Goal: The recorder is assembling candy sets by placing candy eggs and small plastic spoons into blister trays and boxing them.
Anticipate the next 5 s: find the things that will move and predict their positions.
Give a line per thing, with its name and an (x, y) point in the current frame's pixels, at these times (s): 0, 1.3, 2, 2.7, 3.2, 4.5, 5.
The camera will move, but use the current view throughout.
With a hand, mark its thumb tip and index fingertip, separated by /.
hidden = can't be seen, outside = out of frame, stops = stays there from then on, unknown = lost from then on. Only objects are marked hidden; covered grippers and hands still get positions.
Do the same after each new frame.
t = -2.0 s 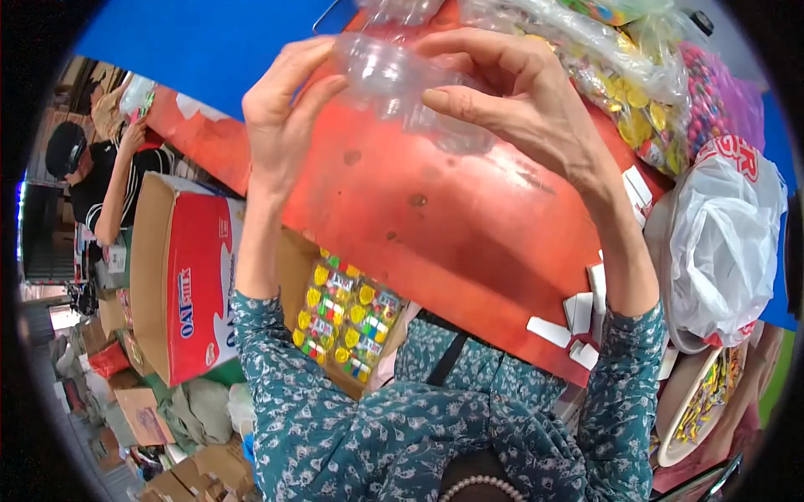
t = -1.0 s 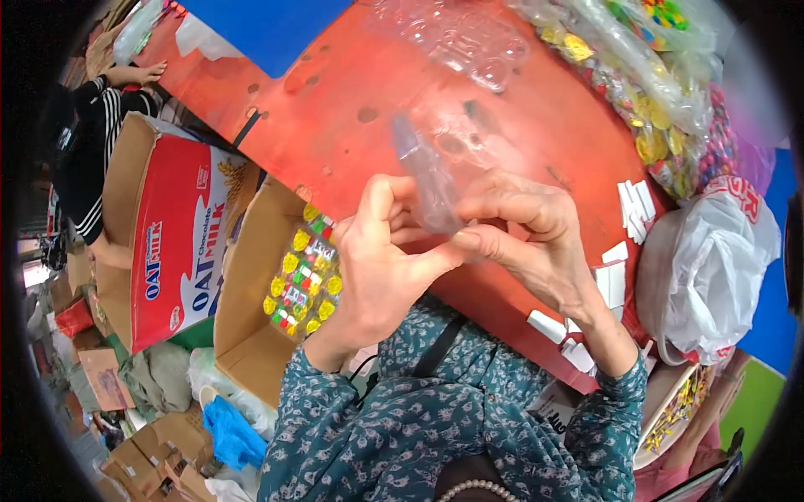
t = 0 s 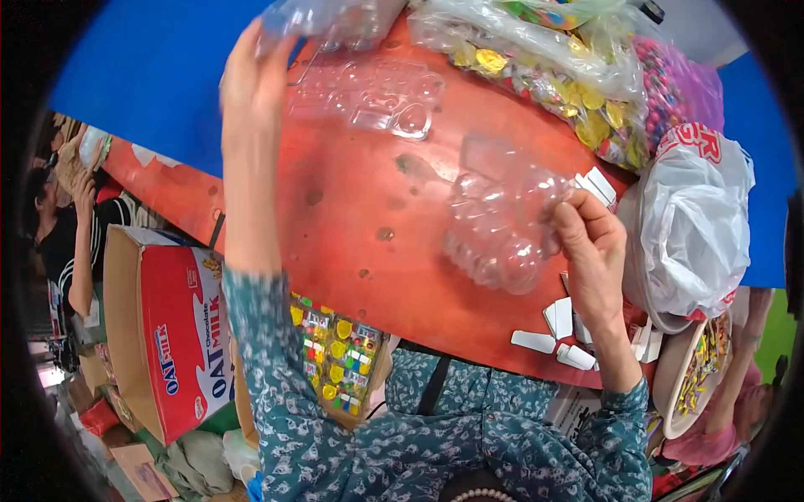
clear plastic blister tray: (505, 216) (478, 266) (467, 303) (387, 323) (227, 264) (357, 217) (219, 298)
clear plastic blister tray: hidden hidden hidden (455, 351) (653, 180) (486, 206) (486, 206)
left hand: (270, 31)/(273, 26) (482, 303)/(446, 205) (444, 277)/(448, 245) (330, 336)/(329, 324) (204, 288)/(190, 277) (332, 255)/(319, 235) (199, 324)/(200, 324)
right hand: (562, 206)/(547, 211) (473, 275)/(463, 268) (492, 266)/(485, 268) (520, 347)/(519, 352) (679, 241)/(674, 221) (385, 286)/(382, 246) (646, 191)/(638, 190)

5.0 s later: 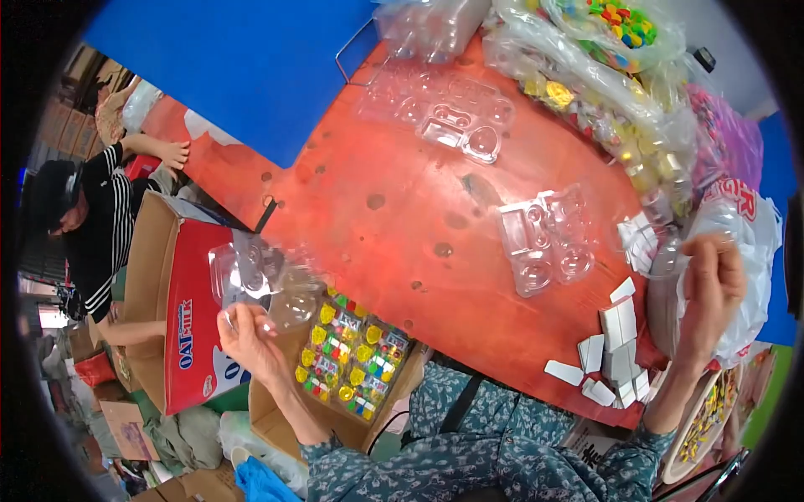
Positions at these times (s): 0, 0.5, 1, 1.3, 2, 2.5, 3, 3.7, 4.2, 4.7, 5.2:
clear plastic blister tray: (266, 279) (350, 188) (354, 169) (370, 154) (358, 163) stops
clear plastic blister tray: (678, 223) (436, 208) (434, 195) (445, 193) (439, 198) stops
clear plastic blister tray: (548, 241) (548, 241) (548, 241) (548, 241) (559, 233) (569, 253) (560, 275) (566, 265) (581, 269) (565, 248) (561, 252)
left hand: (238, 301)/(239, 301) (336, 235)/(317, 228) (372, 201)/(351, 171) (378, 187)/(352, 160) (511, 280)/(511, 272) (553, 306)/(547, 254) (550, 313)/(546, 270) (561, 322)/(563, 276) (571, 326)/(578, 277) (546, 309)/(553, 261) (517, 297)/(519, 264)
right hand: (696, 244)/(691, 242) (468, 270)/(470, 257) (454, 242)/(447, 214) (456, 234)/(454, 205) (544, 291)/(543, 272) (555, 320)/(552, 301) (561, 323)/(548, 316) (577, 328)/(569, 307) (585, 329)/(579, 311) (560, 313)/(571, 296) (525, 312)/(532, 302)

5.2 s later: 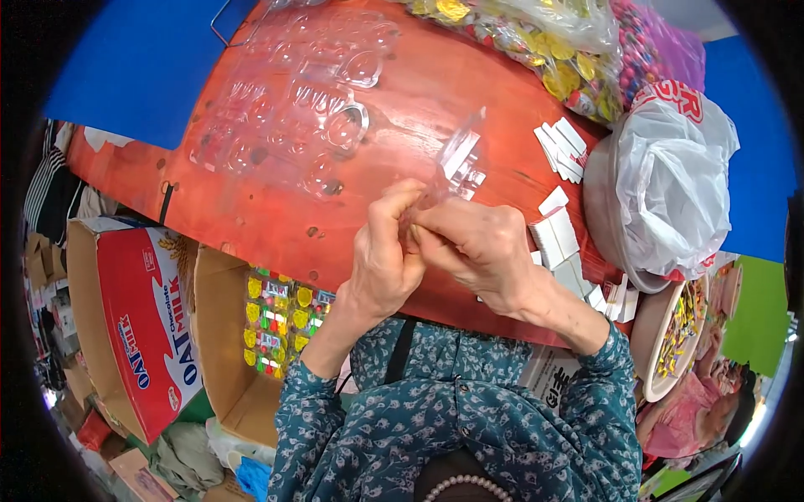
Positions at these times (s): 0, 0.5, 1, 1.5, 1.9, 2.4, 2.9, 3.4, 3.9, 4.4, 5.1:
clear plastic blister tray: (455, 163) (500, 238) (450, 211) (507, 270) (469, 79) (450, 69) (456, 72) stops
clear plastic blister tray: hidden hidden hidden (208, 199) (245, 146) (323, 163) (430, 192) (415, 177) (411, 163) (427, 156) (427, 156)
left hand: (418, 225)/(408, 185) (425, 262)/(435, 235) (394, 241)/(377, 250) (191, 264)/(200, 281) (238, 228)/(208, 210) (304, 236)/(299, 214) (416, 273)/(425, 260) (435, 271)/(433, 230) (437, 245)/(434, 211) (382, 158)/(390, 127) outside
right hand: (422, 239)/(429, 226) (440, 286)/(454, 284) (423, 302)/(436, 275) (584, 336)/(599, 335) (498, 135)/(495, 125) (467, 117)/(473, 104) (463, 154)/(467, 149) (457, 171)/(457, 160) (437, 157)/(436, 145) outside outside

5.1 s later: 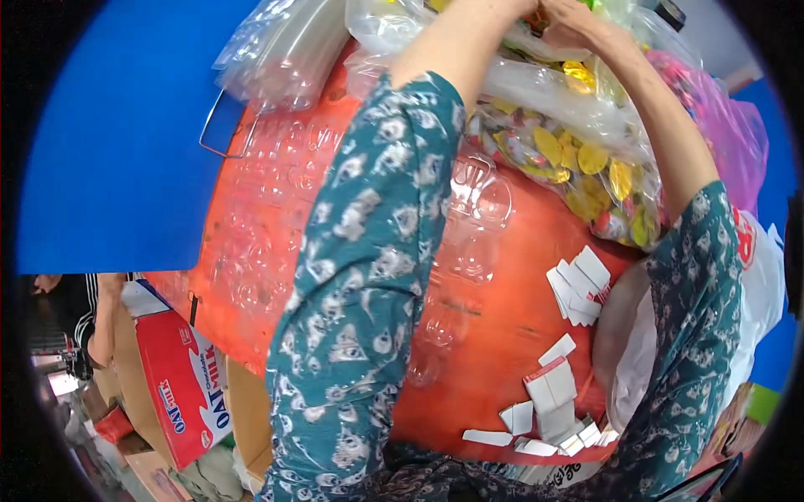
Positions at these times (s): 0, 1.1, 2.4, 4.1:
bag of colorful plastic spoons: (528, 25) (527, 17) (556, 43) (527, 20)
right hand: (542, 14)/outside outside outside (607, 21)/(604, 22)

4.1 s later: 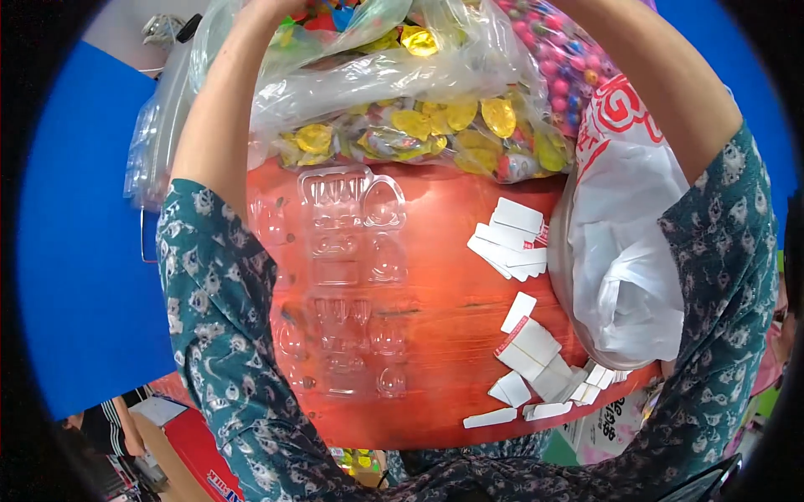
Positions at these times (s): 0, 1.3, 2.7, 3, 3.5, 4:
bag of colorful plastic spoons: (320, 25) (222, 91) (509, 25) stops
white plastic bag with red print: (628, 226) (628, 226) (667, 278) (658, 282) (638, 269) (638, 269)
left hand: outside (283, 86)/(276, 68) (636, 190)/(653, 194) (614, 241)/(673, 241) (497, 368)/(518, 364) (466, 425)/(471, 412)
right hand: outside (487, 103)/(474, 94) (626, 379)/(622, 358) (630, 340)/(628, 322) (604, 392)/(608, 380) (537, 429)/(538, 419)

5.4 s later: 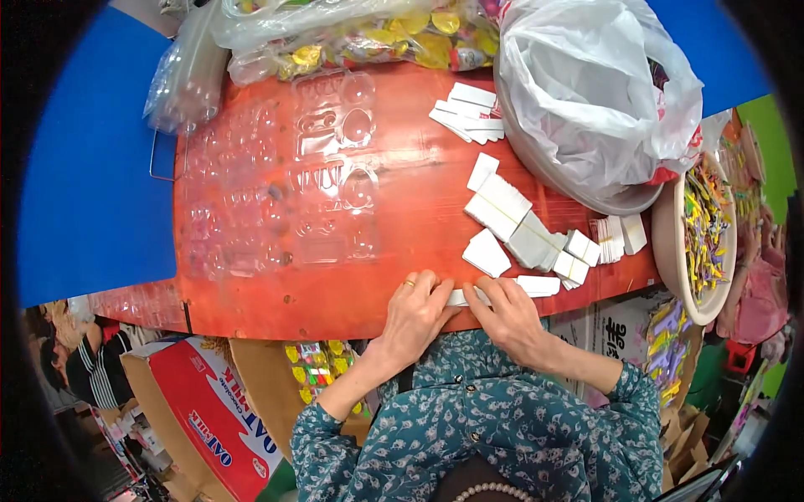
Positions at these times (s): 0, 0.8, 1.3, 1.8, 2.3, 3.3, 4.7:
bag of colorful plastic spoons: (270, 10) outside outside (259, 6) (274, 7) (278, 7) hidden
clear bag of gold candy eggs: (371, 38) (371, 38) (371, 38) (349, 34) (378, 42) (367, 39) (328, 13)
left hand: (452, 307)/(451, 284) outside outside outside outside (435, 66)/(459, 48) (226, 77)/(274, 49)
right hand: (486, 315)/(473, 286) outside outside outside outside/(361, 7) outside (289, 80)/(263, 61)

